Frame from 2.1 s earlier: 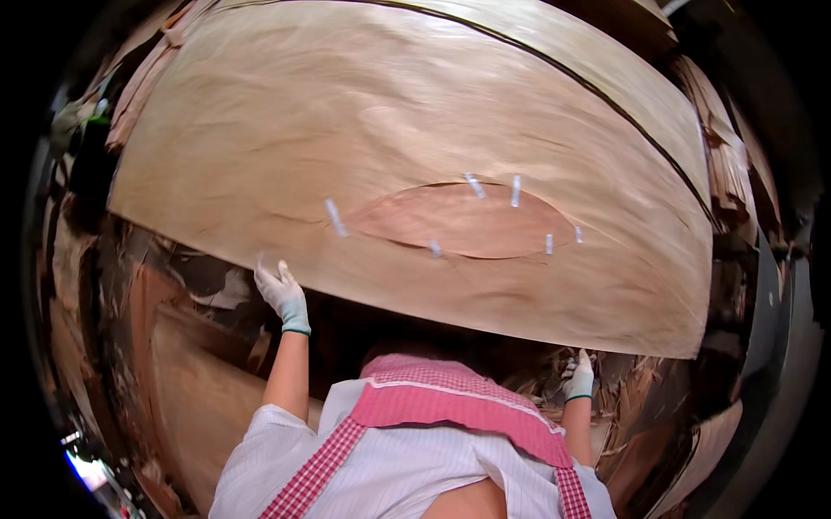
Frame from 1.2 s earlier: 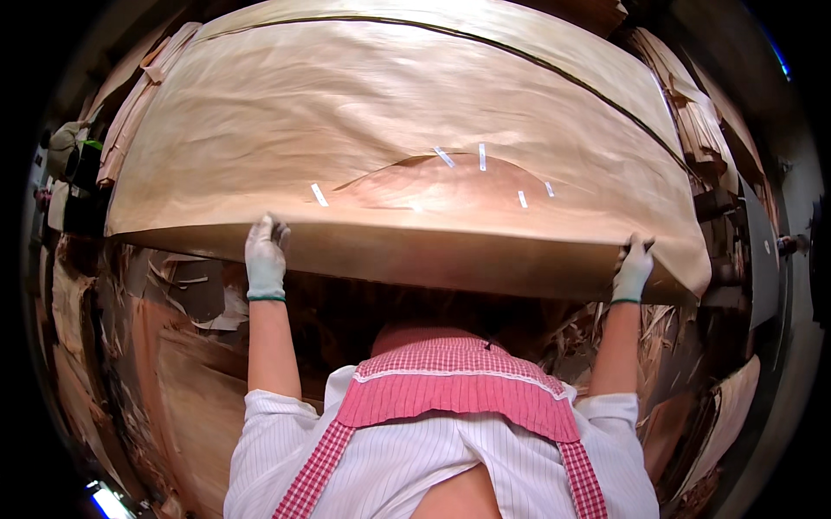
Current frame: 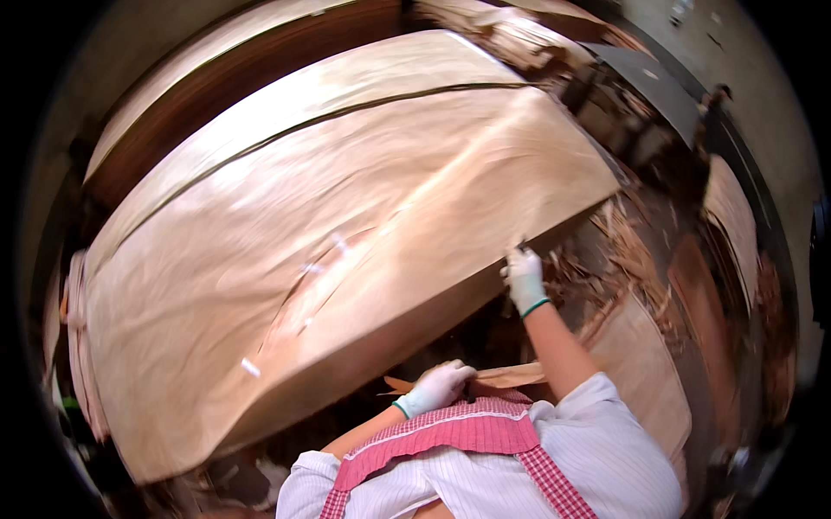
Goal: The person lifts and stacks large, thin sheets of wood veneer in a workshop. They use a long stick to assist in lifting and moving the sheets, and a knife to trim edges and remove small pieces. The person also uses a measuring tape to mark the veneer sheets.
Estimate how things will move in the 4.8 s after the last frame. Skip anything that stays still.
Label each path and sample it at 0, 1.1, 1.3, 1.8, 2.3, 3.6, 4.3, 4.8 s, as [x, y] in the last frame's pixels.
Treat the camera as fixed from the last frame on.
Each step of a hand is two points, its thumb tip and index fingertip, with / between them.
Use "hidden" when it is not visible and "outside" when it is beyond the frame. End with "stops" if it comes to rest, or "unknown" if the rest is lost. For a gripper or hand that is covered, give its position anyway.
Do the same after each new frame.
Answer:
large veneer sheet with taped patch: [331, 234] [454, 149] [454, 149] [454, 149] [454, 149] [454, 149] [454, 149] [450, 134]
long bamboo stick: [299, 126] [299, 126] [299, 126] [299, 126] [299, 126] [567, 28] [566, 32] [580, 36]
dark knife: [522, 245] [671, 268] [696, 201] [702, 128] [641, 79] hidden hidden hidden
narrow veneer offcut: [493, 376] [635, 248] hidden hidden hidden hidden hidden hidden
left hand: [464, 385]/[472, 377] [632, 232]/[634, 228] [630, 191]/[632, 185] [574, 142]/[571, 136] [561, 112]/[551, 115] [556, 117]/[561, 126] [549, 118]/[552, 127] [608, 191]/[629, 200]
right hand: [508, 243]/[508, 251] [682, 261]/[669, 262] [708, 203]/[697, 202] [704, 118]/[704, 130] [641, 69]/[641, 77] outside outside outside

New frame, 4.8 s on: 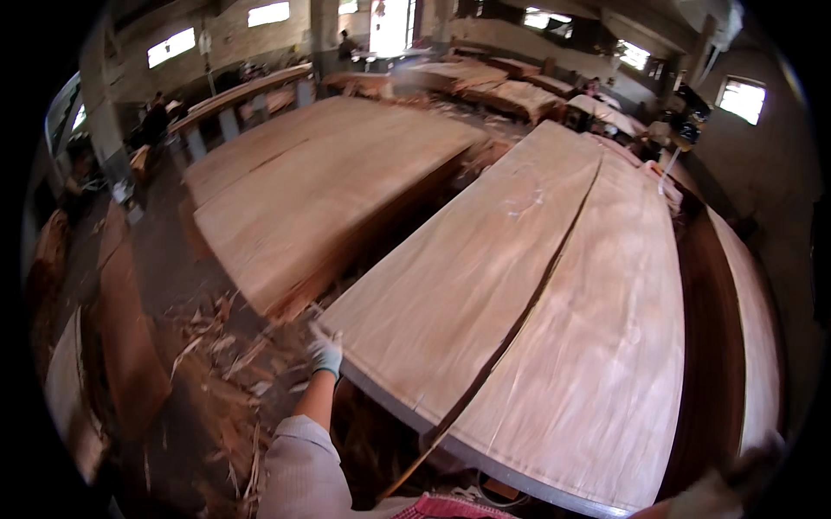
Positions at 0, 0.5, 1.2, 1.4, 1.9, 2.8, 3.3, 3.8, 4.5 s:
large veneer sheet with taped patch: [539, 305] [554, 294] [592, 313] [594, 321] [647, 352] [740, 408] [766, 407] [780, 423] hidden
long bamboo stick: [532, 298] [532, 298] [470, 453] [440, 465] [517, 484] hidden hidden hidden hidden
dark knife: hidden [500, 401] [565, 452] [550, 460] [545, 428] [734, 497] hidden hidden hidden
left hand: [333, 334]/[302, 322] [412, 336]/[410, 334] [450, 453]/[453, 460] [419, 463]/[423, 470] [474, 468]/[460, 468] outside [676, 466]/[677, 464] [707, 451]/[705, 443] unknown
right hand: [756, 427]/[766, 403] [487, 359]/[481, 367] [570, 424]/[569, 426] [556, 434]/[553, 435] [534, 429]/[532, 430] [750, 471]/[748, 468] unknown

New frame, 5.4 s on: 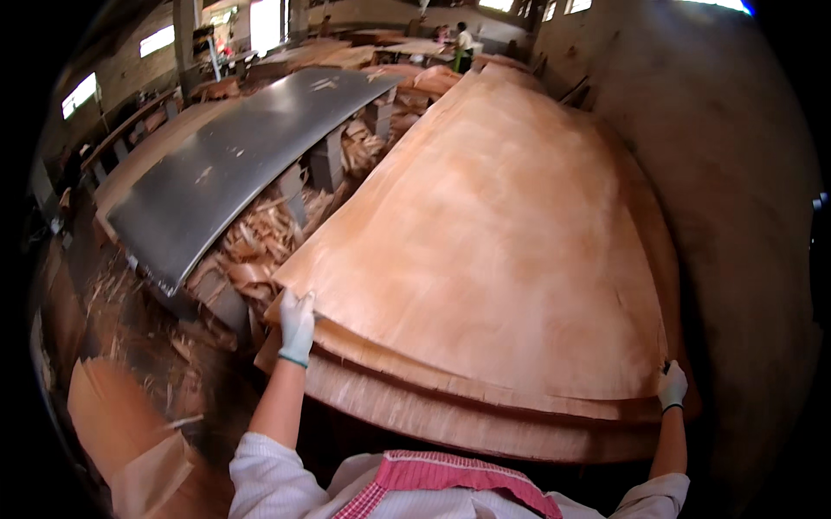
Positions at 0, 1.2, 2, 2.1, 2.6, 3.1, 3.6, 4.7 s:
large veneer sheet with taped patch: [493, 240] [491, 244] [452, 266] [458, 271] [502, 292] [491, 244] stops
long bamboo stick: hidden hidden hidden hidden hidden hidden [681, 442] [559, 240]
dark knife: [666, 367] [656, 383] [642, 373] [646, 369] [645, 387] [637, 430] [676, 487] [590, 373]
left hand: [312, 292]/[310, 287] [299, 309]/[301, 305] [289, 319]/[294, 327] [281, 315]/[285, 322] [290, 322]/[290, 331] [374, 366]/[368, 352] [406, 380]/[401, 363] [284, 340]/[278, 324]
right hand: [661, 370]/[668, 368] [654, 387]/[659, 385] [639, 376]/[645, 374] [640, 372]/[647, 367] [637, 390]/[646, 389] [633, 432]/[642, 431] [673, 487]/[679, 489] [582, 343]/[581, 358]

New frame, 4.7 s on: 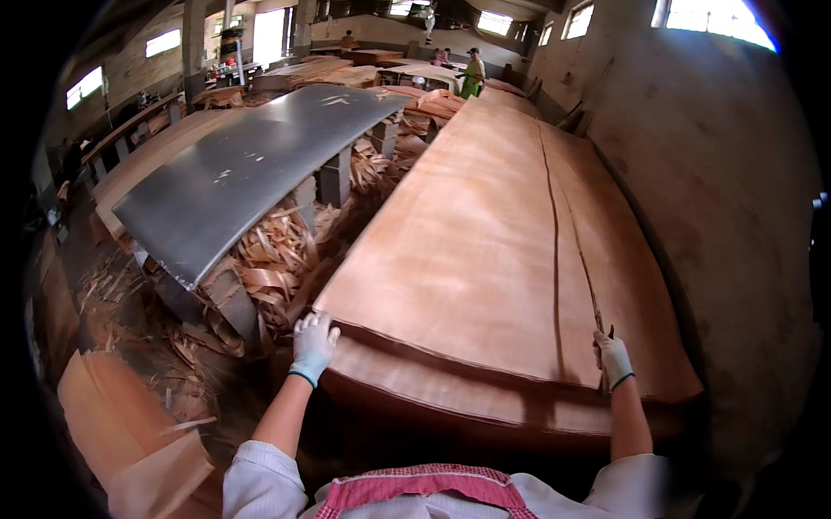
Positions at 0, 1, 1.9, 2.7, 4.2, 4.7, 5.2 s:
long bamboo stick: [578, 247] [256, 238] [135, 199] [99, 194] [129, 213] [128, 214] [130, 203]
dark knife: [606, 357] [277, 253] [139, 225] hidden [127, 243] [126, 236] [121, 219]
large veneer sheet with dark cracks: hidden [165, 168] [165, 168] [165, 168] [133, 205] [130, 201] [128, 190]
left hand: [338, 329]/[332, 314] [203, 289]/[200, 288] [100, 292]/[99, 292] [73, 251]/[72, 257] [106, 233]/[105, 234] [106, 234]/[105, 235] [102, 227]/[101, 230]
right hand: [598, 332]/[598, 345] [277, 232]/[271, 240] [139, 208]/[140, 211] [110, 233]/[112, 235] [126, 241]/[127, 244] [125, 236]/[126, 236] [120, 220]/[122, 218]

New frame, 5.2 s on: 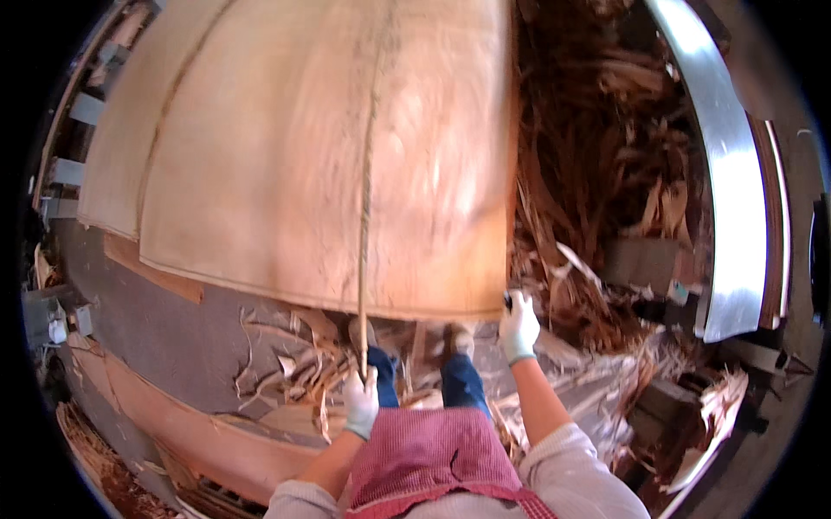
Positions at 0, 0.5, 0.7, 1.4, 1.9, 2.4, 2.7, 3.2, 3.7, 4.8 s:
long bamboo stick: [366, 195] [391, 66] [385, 75] [356, 123] [324, 188] outside [675, 506] [740, 417] [770, 383] hidden
dark knife: [508, 301] [353, 283] [297, 274] [359, 274] [360, 267] [666, 465] [710, 443] [767, 368] [781, 341] [756, 299]
large veneer sheet with dark cracks: [338, 162] [289, 118] [280, 122] [240, 128] [223, 95] [424, 178] [629, 226] [746, 228] [772, 248] [741, 206]
left hand: [373, 370]/[367, 377] [359, 323]/[353, 324] [366, 331]/[361, 329] [346, 318]/[345, 321] [298, 335]/[316, 337] [225, 423]/[247, 395] [320, 448]/[317, 422] [741, 353]/[726, 322] [756, 327]/[751, 320] [712, 300]/[710, 298]
right hand: [505, 304]/[509, 295] [337, 294]/[344, 287] [297, 283]/[303, 278] [340, 274]/[356, 268] [343, 268]/[342, 267] [652, 465]/[648, 457] [705, 448]/[703, 440] [766, 371]/[762, 368] [780, 341]/[778, 342] [755, 300]/[754, 303]

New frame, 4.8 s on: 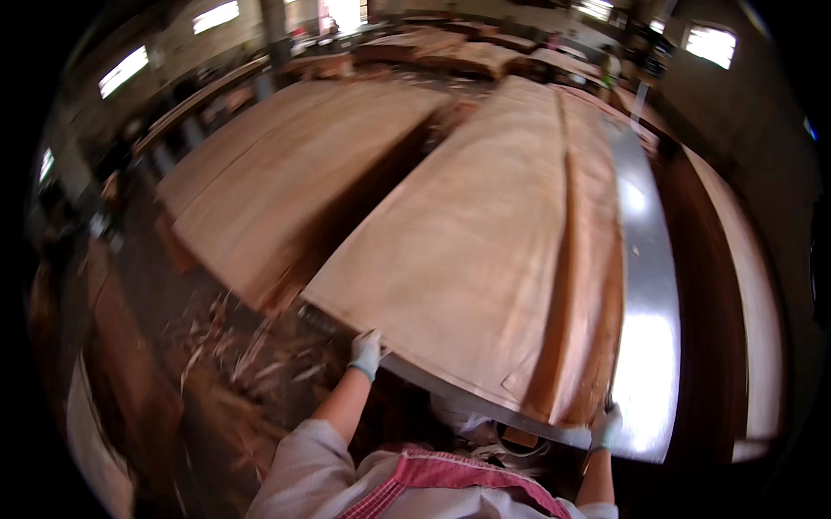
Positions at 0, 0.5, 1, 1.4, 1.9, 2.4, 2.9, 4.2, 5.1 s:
long bamboo stick: hidden hidden [592, 465] [616, 459] [666, 373] [500, 408] hidden hidden hidden
dark knife: [609, 404] [598, 446] hidden hidden hidden [525, 443] outside outside hidden
large veneer sheet with dark cracks: [474, 247] [499, 263] [491, 267] [505, 256] [543, 269] [602, 252] stops
left hand: [381, 329]/[382, 329] [429, 361]/[419, 350] [461, 373]/[446, 351] [457, 372]/[445, 351] [456, 374]/[446, 349] [489, 324]/[485, 323] [572, 413]/[578, 403] outside unknown
right hand: [604, 404]/[605, 410] [595, 441]/[599, 441] [589, 479]/[590, 478] [602, 478]/[603, 481] [618, 497]/[624, 497] [523, 453]/[526, 445] outside outside unknown

